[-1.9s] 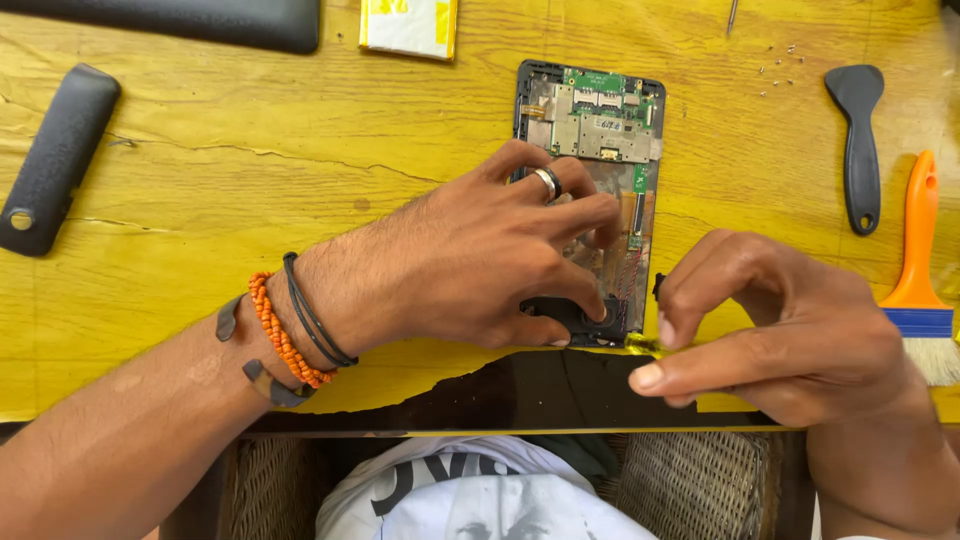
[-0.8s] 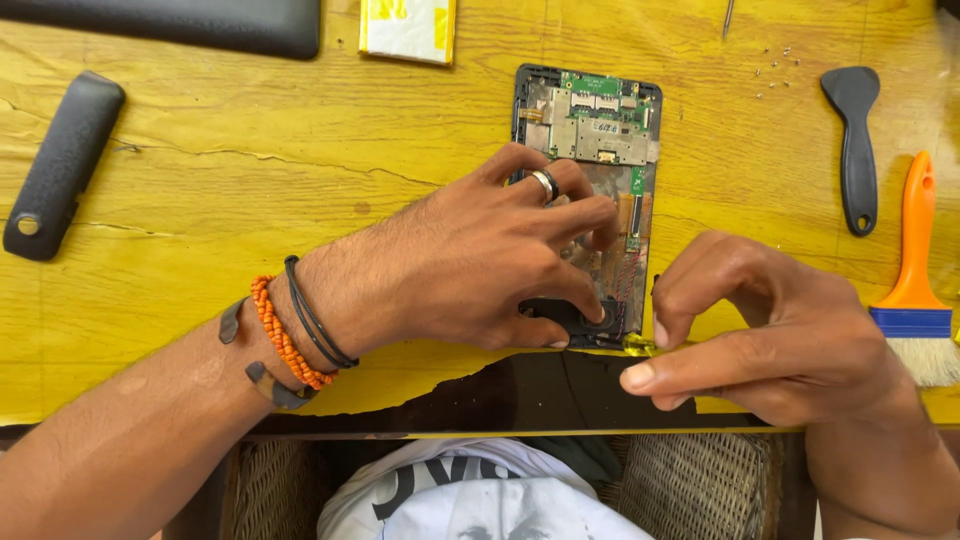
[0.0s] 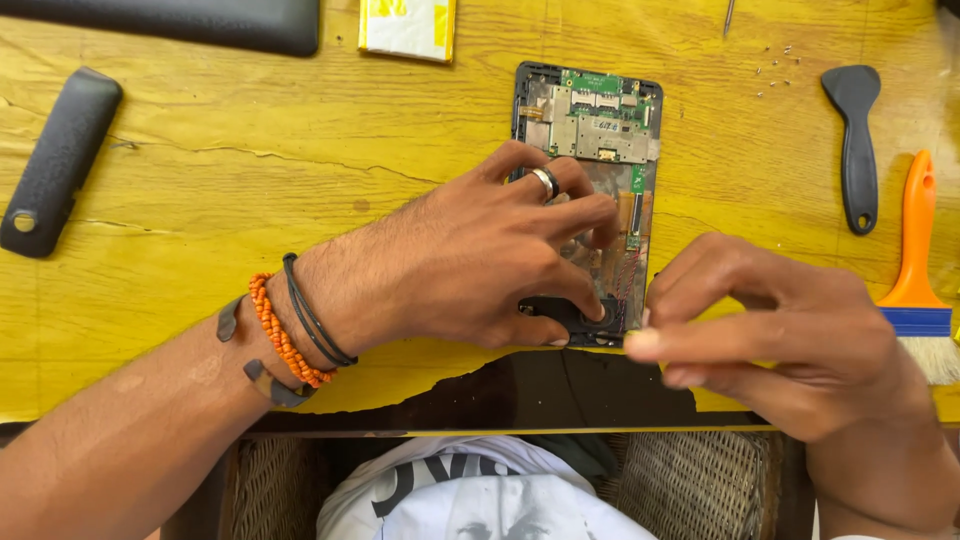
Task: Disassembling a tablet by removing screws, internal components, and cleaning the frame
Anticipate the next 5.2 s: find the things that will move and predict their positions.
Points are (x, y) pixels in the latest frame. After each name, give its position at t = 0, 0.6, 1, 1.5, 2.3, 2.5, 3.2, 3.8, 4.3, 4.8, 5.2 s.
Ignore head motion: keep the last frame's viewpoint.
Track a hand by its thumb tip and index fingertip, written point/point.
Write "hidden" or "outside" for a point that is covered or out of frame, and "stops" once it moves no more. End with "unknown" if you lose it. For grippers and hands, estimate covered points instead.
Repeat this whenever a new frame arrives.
yellow-handled screwdriver: (636, 342) (659, 340) (673, 314) outside outside outside (944, 97) (928, 107) (889, 196) hidden hidden
left hand: (560, 337)/(595, 317) (560, 335)/(591, 317) (613, 327)/(586, 307) (680, 157)/(681, 144) (782, 33)/(779, 33) (741, 77)/(763, 50) (555, 344)/(563, 300) (570, 350)/(580, 298) (572, 346)/(592, 294) (581, 345)/(610, 285) (573, 339)/(608, 281)
right hand: (666, 378)/(643, 342) (696, 364)/(686, 326) (721, 342)/(731, 301) outside outside outside outside outside outside/(922, 95) (673, 297)/(650, 279) (653, 275)/(630, 266)

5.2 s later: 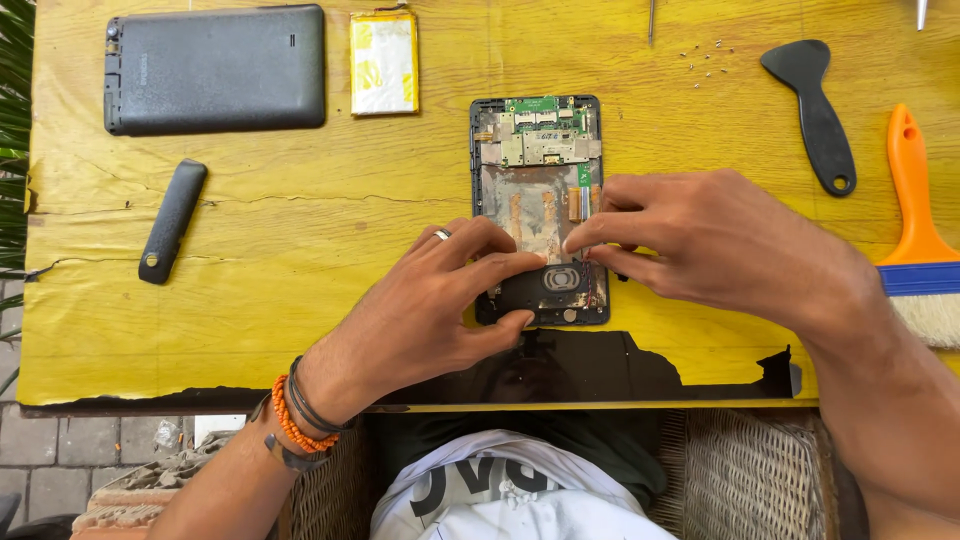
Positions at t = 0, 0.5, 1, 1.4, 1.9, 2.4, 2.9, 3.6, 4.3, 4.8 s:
right hand: (598, 256)/(577, 251) (618, 244)/(587, 256) (597, 260)/(586, 264) (592, 267)/(576, 262) (590, 267)/(574, 260) (588, 276)/(597, 262) (599, 279)/(603, 274) (592, 276)/(597, 271) (587, 269)/(596, 268) (571, 320)/(550, 253)

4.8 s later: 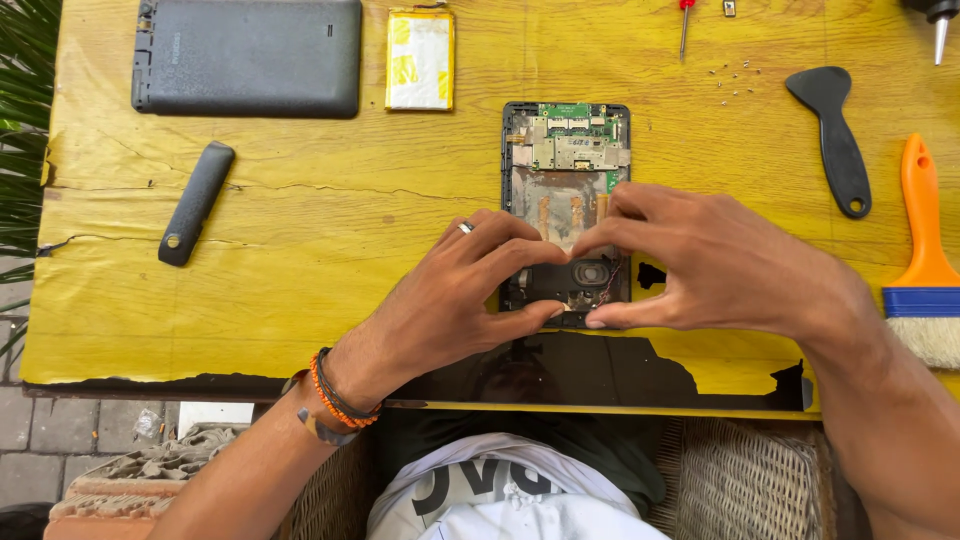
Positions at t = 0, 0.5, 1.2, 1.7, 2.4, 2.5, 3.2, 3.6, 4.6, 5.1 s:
black plastic speaker housing: (559, 279) (569, 269) (575, 264) (577, 261) (580, 259) (579, 264) (574, 253) (573, 247) (577, 221) (570, 221)
small oval speaker with wires: (591, 272) (599, 261) (606, 256) (608, 257) (610, 257) (608, 260) (607, 246) (604, 240) (610, 212) (602, 207)
left hand: (558, 302)/(563, 257) (504, 281)/(535, 256) (514, 263)/(512, 255) (492, 219)/(489, 224) (493, 220)/(497, 208) (496, 213)/(498, 193) (529, 159)/(522, 150) (529, 168)/(526, 158) (565, 256)/(582, 158) (568, 253)/(580, 201)
right hand: (595, 324)/(577, 257) (599, 296)/(592, 249) (602, 289)/(601, 250) (602, 289)/(603, 247) (599, 291)/(604, 244) (600, 294)/(601, 242) (592, 284)/(594, 236) (591, 280)/(595, 235) (592, 259)/(595, 207) (750, 137)/(691, 157)

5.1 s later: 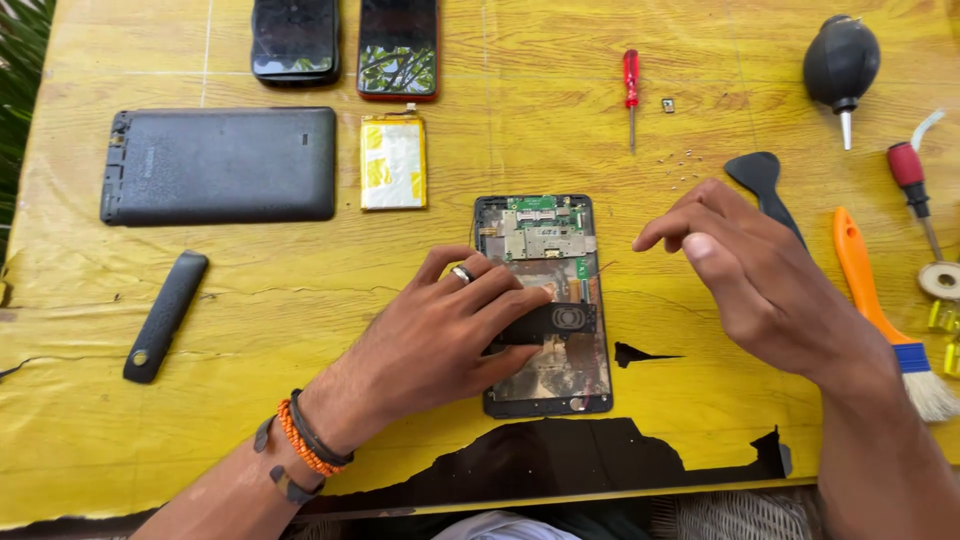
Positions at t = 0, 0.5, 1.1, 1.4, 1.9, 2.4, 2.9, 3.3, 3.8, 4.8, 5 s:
black plastic speaker housing: (540, 321) (546, 325) (548, 319) (549, 321) (544, 314) (546, 314) (528, 295) (519, 293) (314, 296) (110, 307) (133, 300)
small oval speaker with wires: (569, 316) (570, 322) (572, 317) (573, 320) (569, 312) (573, 313) (592, 297) (638, 247) (648, 219) (630, 225) (627, 227)
left hand: (541, 345)/(547, 296) (546, 355)/(550, 301) (545, 346)/(553, 294) (544, 343)/(556, 294) (542, 338)/(555, 288) (543, 336)/(558, 289) (532, 324)/(541, 270) (517, 314)/(528, 266) (314, 323)/(315, 269) (103, 335)/(114, 285) (138, 329)/(133, 270)
right hand: (695, 236)/(645, 249) (677, 237)/(670, 224) (664, 245)/(663, 221) (626, 311)/(588, 285) (597, 304)/(598, 297) (606, 295)/(611, 298) (617, 294)/(624, 291) (681, 238)/(683, 226) (698, 205)/(701, 198) (670, 209)/(665, 205) (666, 212)/(662, 210)

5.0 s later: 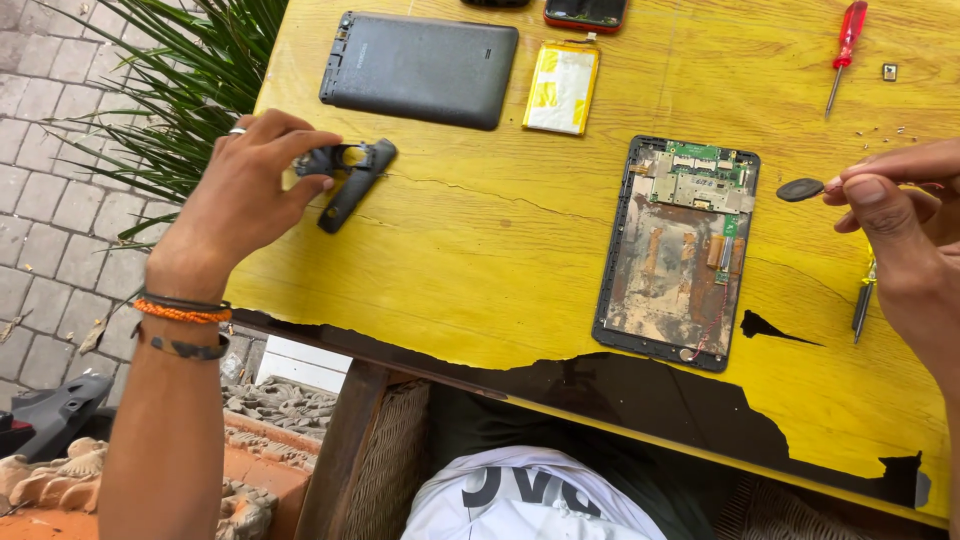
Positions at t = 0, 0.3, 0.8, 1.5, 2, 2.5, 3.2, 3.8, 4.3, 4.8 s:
black plastic speaker housing: (333, 159) (343, 153) (326, 142) stops
small oval speaker with wires: (799, 189) (799, 189) (795, 192) (721, 245) (430, 130) (394, 128) stops
black cover strip with camera hole: (357, 186) (392, 202) (392, 202) (392, 202) (392, 202) (392, 202) (332, 189) (325, 184) stops
left hand: (329, 185)/(336, 137) (337, 182)/(345, 135) (315, 162)/(326, 111) (726, 263)/(736, 230) (432, 150)/(437, 124) (415, 211)/(398, 153) (324, 208)/(339, 159) (660, 239)/(689, 199) (700, 278)/(754, 221) (718, 265)/(726, 228)
right hand: (861, 171)/(853, 172) (858, 174)/(858, 169) (850, 178)/(864, 173) (775, 234)/(774, 228) (763, 233)/(763, 228) (765, 222)/(765, 222) (759, 218)/(759, 223) (776, 211)/(769, 208) (789, 234)/(791, 227) (735, 309)/(764, 312)

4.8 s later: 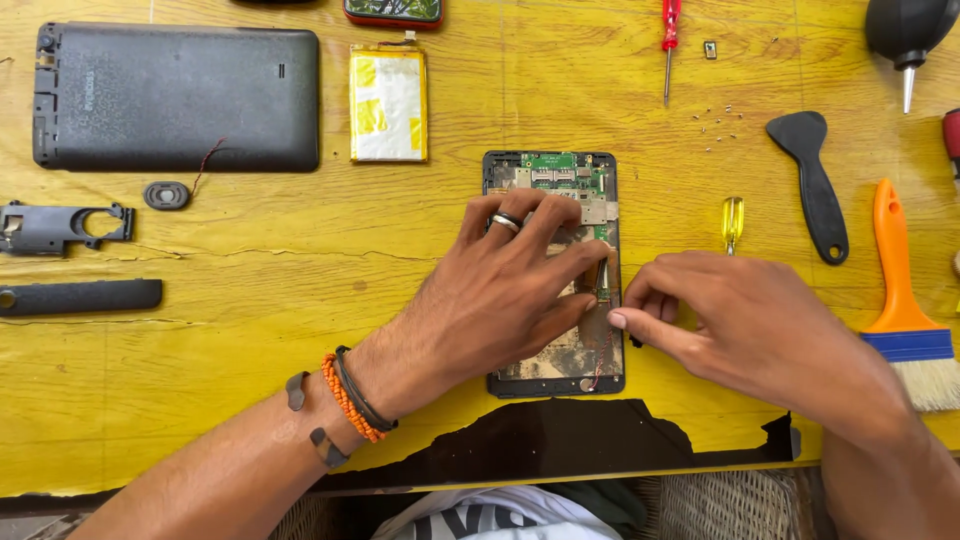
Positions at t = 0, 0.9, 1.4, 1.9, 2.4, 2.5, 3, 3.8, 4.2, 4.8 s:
green tablet motherboard: (567, 185) (571, 188) (571, 184) (572, 170) (509, 146) (497, 145) (447, 157) (440, 220) (434, 213) (455, 216)
left hand: (592, 293)/(593, 256) (588, 292)/(583, 257) (580, 288)/(595, 253) (532, 192)/(529, 182) (478, 178)/(470, 185) (466, 187)/(455, 193) (461, 205)/(444, 237) (452, 281)/(446, 228) (445, 237)/(450, 197) (475, 232)/(503, 170)
right hand: (617, 325)/(643, 318) (630, 316)/(643, 325) (635, 287)/(652, 308) (661, 270)/(669, 294) (639, 234)/(642, 235) (614, 266)/(609, 236) (592, 295)/(587, 262) (591, 296)/(592, 260) (600, 301)/(604, 258) (607, 300)/(617, 259)

